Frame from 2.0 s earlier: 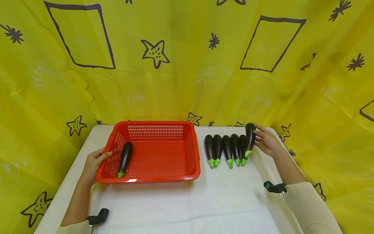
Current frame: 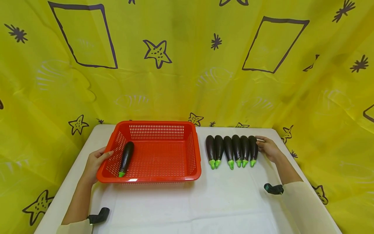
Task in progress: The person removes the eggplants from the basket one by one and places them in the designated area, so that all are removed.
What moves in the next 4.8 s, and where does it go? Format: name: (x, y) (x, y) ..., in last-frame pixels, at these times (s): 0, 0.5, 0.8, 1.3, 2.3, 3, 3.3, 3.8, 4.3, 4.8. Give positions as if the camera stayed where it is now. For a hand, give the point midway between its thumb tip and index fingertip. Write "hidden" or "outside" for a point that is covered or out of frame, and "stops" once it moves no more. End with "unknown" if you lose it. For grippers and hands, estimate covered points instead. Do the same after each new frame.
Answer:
right hand: (260, 140) (262, 137) (262, 132) (252, 128) (227, 131) (204, 128) (196, 122) (180, 118) (166, 118) (158, 120)

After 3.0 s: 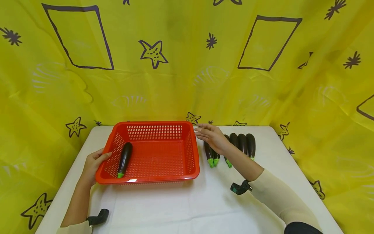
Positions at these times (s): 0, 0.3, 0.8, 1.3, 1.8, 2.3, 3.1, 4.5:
right hand: (201, 127) (193, 121) (178, 118) (163, 118) (155, 120) (148, 124) (142, 132) (135, 146)

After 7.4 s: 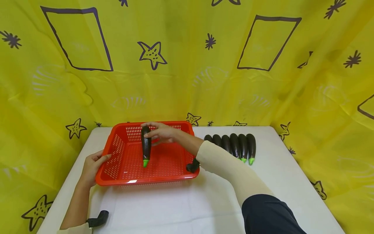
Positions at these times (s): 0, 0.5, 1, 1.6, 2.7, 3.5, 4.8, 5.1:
dark purple eggplant: (146, 144) (151, 144) (154, 144) (163, 143) (182, 135) (200, 137) (234, 143) (241, 143)
right hand: (146, 131) (150, 130) (153, 131) (164, 130) (184, 121) (202, 124) (238, 130) (246, 130)

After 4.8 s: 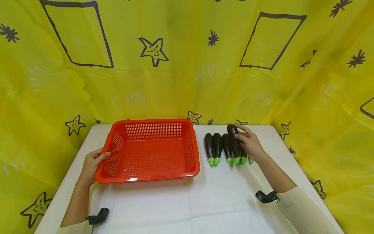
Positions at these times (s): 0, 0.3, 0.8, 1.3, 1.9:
dark purple eggplant: (235, 142) (243, 142) (257, 142) (263, 144) hidden
right hand: (239, 129) (247, 129) (261, 130) (267, 134) unknown

